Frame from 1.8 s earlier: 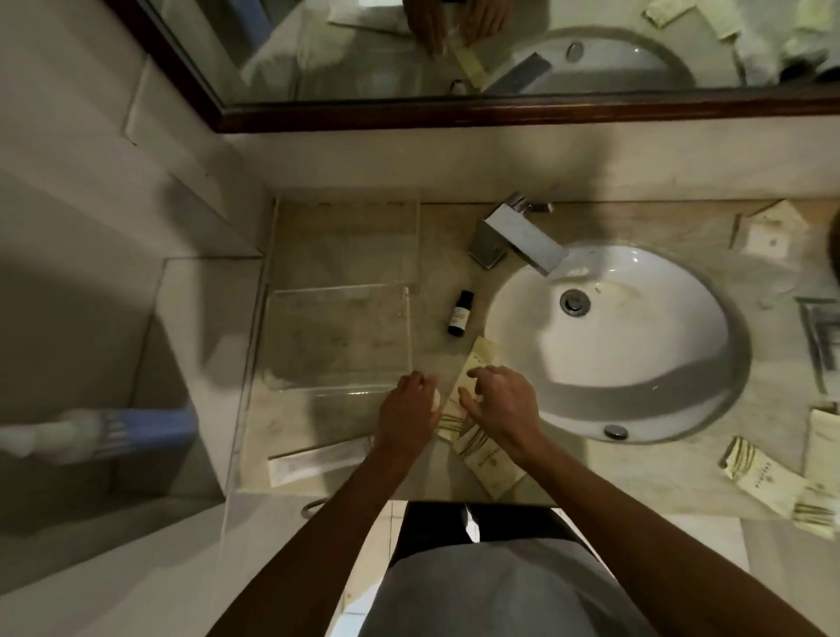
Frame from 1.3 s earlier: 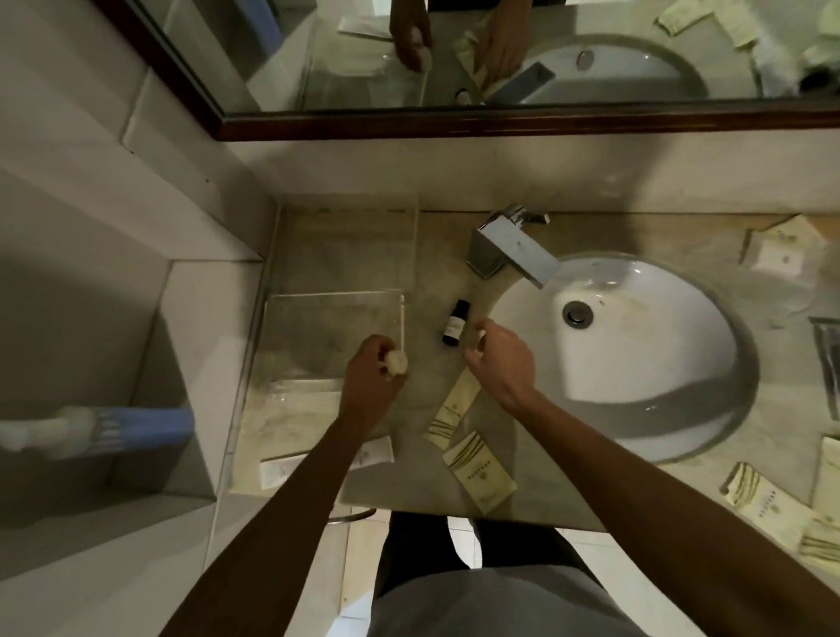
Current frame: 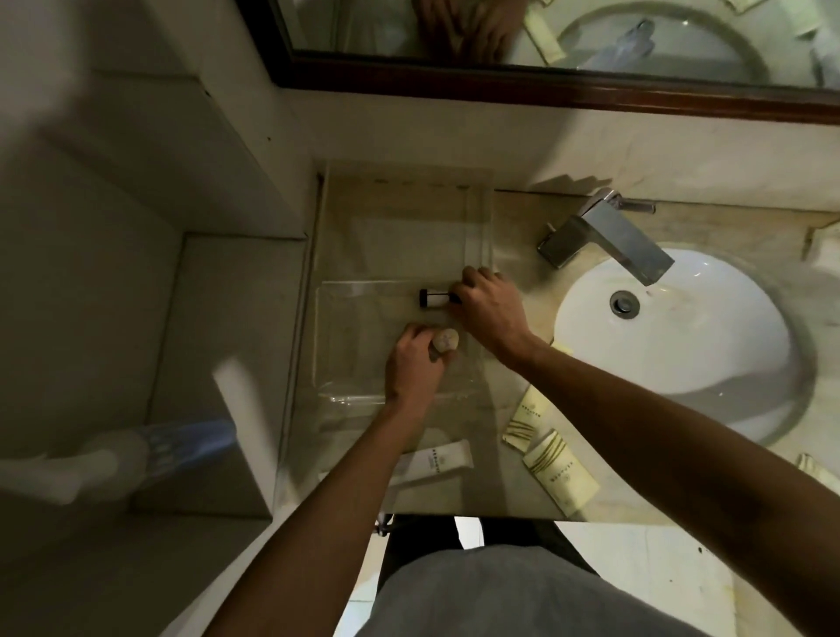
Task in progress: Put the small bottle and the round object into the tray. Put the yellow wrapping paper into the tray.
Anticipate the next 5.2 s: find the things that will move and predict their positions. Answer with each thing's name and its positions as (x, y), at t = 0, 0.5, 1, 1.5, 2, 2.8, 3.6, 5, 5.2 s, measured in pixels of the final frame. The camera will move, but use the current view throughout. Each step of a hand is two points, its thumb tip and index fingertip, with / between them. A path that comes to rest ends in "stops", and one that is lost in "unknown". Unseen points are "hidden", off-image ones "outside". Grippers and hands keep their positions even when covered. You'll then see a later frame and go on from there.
small round white soap: (446, 341) (460, 362) stops
long narrow yellow packet: (534, 408) (534, 408) (534, 408) (544, 402) (403, 357) (394, 365) hidden hidden hidden
left hand: (452, 349)/(444, 333) (462, 373)/(457, 350) (504, 383)/(487, 357) (552, 422)/(537, 382) (393, 359)/(395, 341) (383, 356)/(383, 348) (831, 444)/outside outside outside
right hand: (451, 306)/(457, 293) (456, 302)/(463, 292) (502, 322)/(506, 312) (598, 382)/(597, 383) (515, 376)/(514, 375) (482, 375)/(484, 347) outside outside outside

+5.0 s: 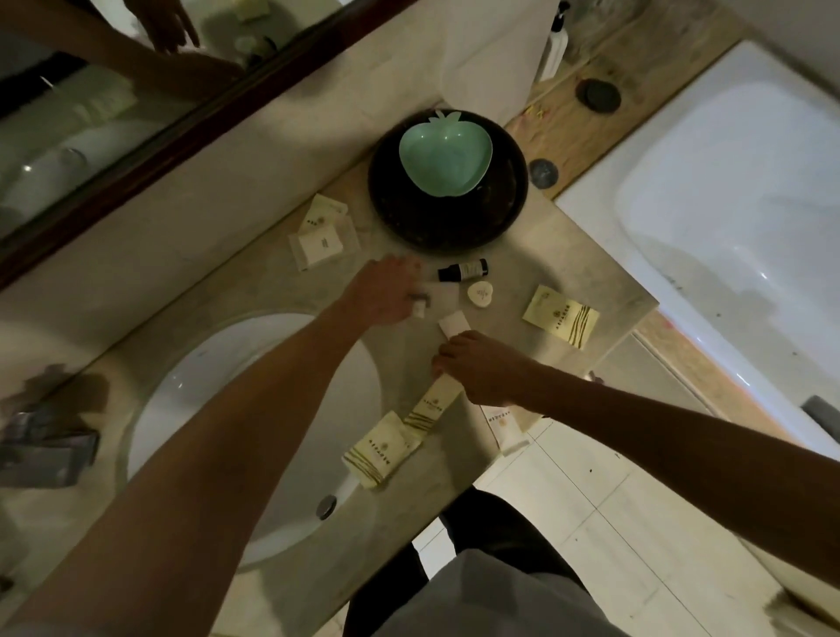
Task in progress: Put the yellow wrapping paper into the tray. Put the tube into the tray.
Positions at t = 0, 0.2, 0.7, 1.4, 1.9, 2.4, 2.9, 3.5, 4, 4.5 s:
long narrow yellow packet: (437, 399) (432, 397) (386, 407) outside outside outside outside outside hidden hidden
small grey tube in clear wrapper: (415, 297) (415, 301) (369, 324) outside outside outside outside stops
left hand: (413, 297)/(415, 263) (406, 321)/(406, 271) (357, 347)/(350, 323) outside outside outside outside outside outside outside
right hand: (459, 388)/(435, 368) (450, 384)/(442, 363) (403, 380)/(418, 380) outside outside outside (141, 628)/(137, 609) outside outside outside

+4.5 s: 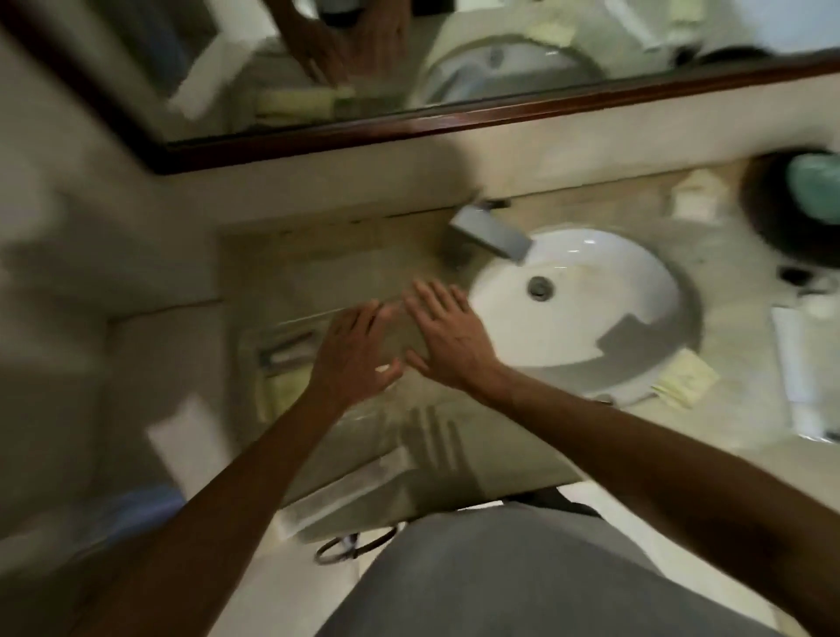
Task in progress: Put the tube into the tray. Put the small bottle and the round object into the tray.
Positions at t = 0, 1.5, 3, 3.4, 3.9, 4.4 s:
small dark bottle with white label: (803, 277) (791, 271) (337, 356) (355, 335) (353, 335) (361, 337)
small round white soap: (819, 305) (806, 300) (420, 368) (376, 352) (369, 352) hidden
left hand: (400, 366)/(389, 313) (784, 279)/(789, 264) (329, 374)/(323, 357) (351, 350)/(342, 329) (346, 347)/(339, 329) (439, 347)/(447, 324)
right hand: (402, 350)/(407, 293) (802, 303)/(813, 295) (415, 389)/(417, 355) (376, 370)/(374, 339) (373, 365)/(368, 346) (478, 341)/(484, 329)

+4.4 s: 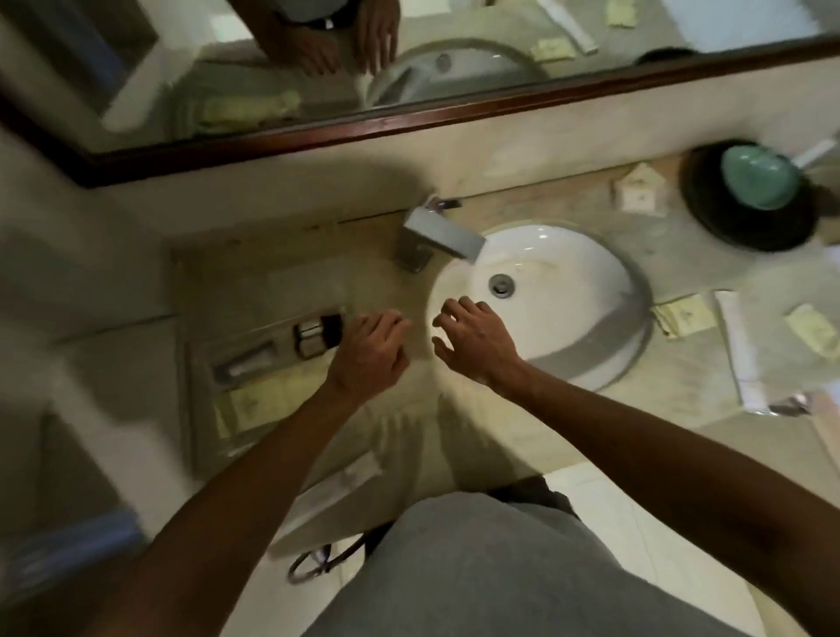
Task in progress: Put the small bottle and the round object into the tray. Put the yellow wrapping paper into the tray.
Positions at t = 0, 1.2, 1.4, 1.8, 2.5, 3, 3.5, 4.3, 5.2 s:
wide yellow striped packet: (684, 315) (684, 315) (684, 315) (684, 315) (684, 315) (684, 315) (678, 275) (613, 300) (326, 390)
clear sachet with white square: (638, 198) (642, 197) (649, 214) (649, 230) (656, 222) (630, 226) (633, 229) (575, 266) (259, 362)
small yellow striped packet: (644, 177) (644, 177) (644, 177) (629, 184) (639, 195) (635, 204) (668, 274) (604, 302) (321, 392)
left hand: (399, 350)/(405, 325) (627, 218)/(635, 186) (631, 230)/(633, 208) (643, 199)/(611, 169) (654, 229)/(647, 202) (614, 234)/(620, 215) (622, 253)/(629, 210) (547, 281)/(557, 252) (270, 390)/(248, 343)
right hand: (438, 341)/(444, 329) (670, 279)/(672, 253) (674, 281)/(678, 257) (681, 270)/(688, 247) (650, 215)/(648, 181) (647, 227)/(647, 190) (685, 296)/(674, 255) (621, 322)/(612, 278) (344, 409)/(321, 362)

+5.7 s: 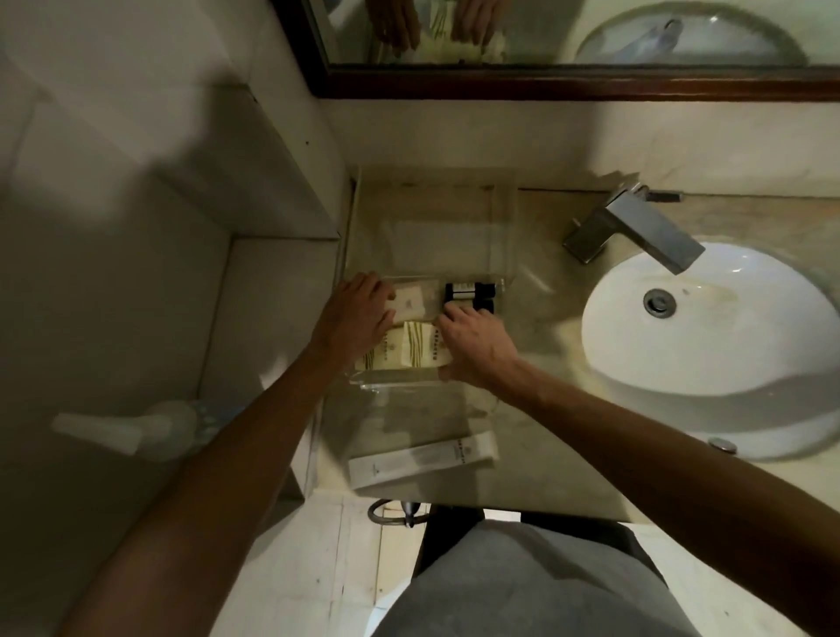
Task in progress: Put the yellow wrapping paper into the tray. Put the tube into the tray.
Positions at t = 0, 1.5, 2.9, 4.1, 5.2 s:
wide yellow striped packet: (428, 344) (469, 350) (435, 349) (431, 350) (451, 352)
small yellow striped packet: (421, 344) hidden hidden (379, 346) (379, 346)
left hand: (392, 314)/(388, 298) (453, 360)/(452, 335) (415, 358)/(404, 321) (401, 382)/(396, 368) (786, 353)/(783, 301)
right hand: (440, 371)/(438, 320) (520, 374)/(519, 336) (457, 379)/(457, 340) (440, 389)/(428, 345) (813, 350)/outside

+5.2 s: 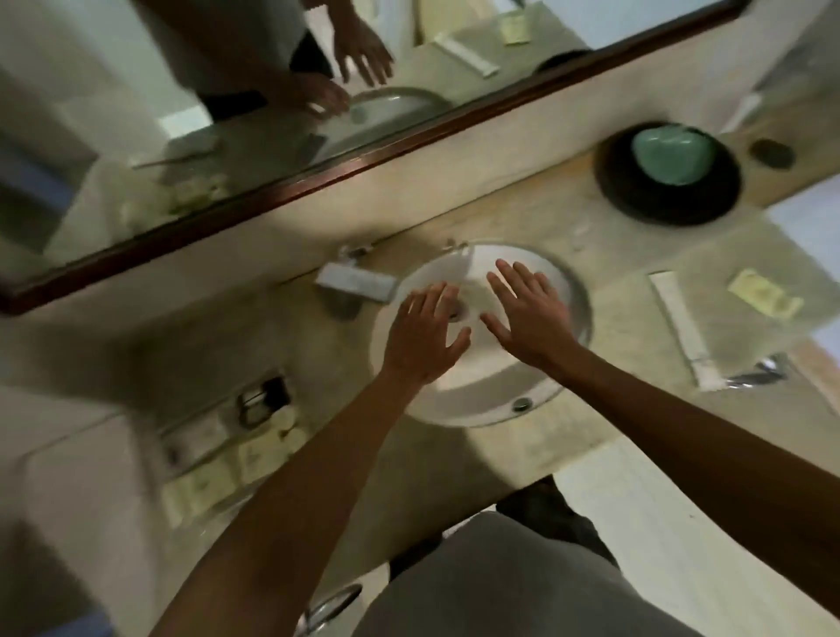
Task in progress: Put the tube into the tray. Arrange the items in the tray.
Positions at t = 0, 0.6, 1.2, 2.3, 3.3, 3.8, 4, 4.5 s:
wide yellow striped packet: (765, 294) (794, 269) (775, 267) (669, 286) (365, 425) (158, 513) (140, 520) (146, 512)
long white paper packet: (685, 330) (685, 330) (685, 330) (686, 319) (448, 388) (277, 429) (290, 422) (283, 429)
left hand: (466, 329)/(451, 292) (704, 297)/(719, 257) (732, 322)/(716, 274) (630, 334)/(614, 291) (378, 451)/(356, 401) (232, 514)/(207, 457) (222, 514)/(197, 460) (203, 497)/(200, 478)
right hand: (486, 316)/(494, 279) (742, 312)/(772, 279) (772, 289)/(780, 275) (674, 324)/(688, 301) (451, 401)/(434, 384) (282, 442)/(268, 423) (291, 430)/(281, 411) (290, 441)/(276, 420)

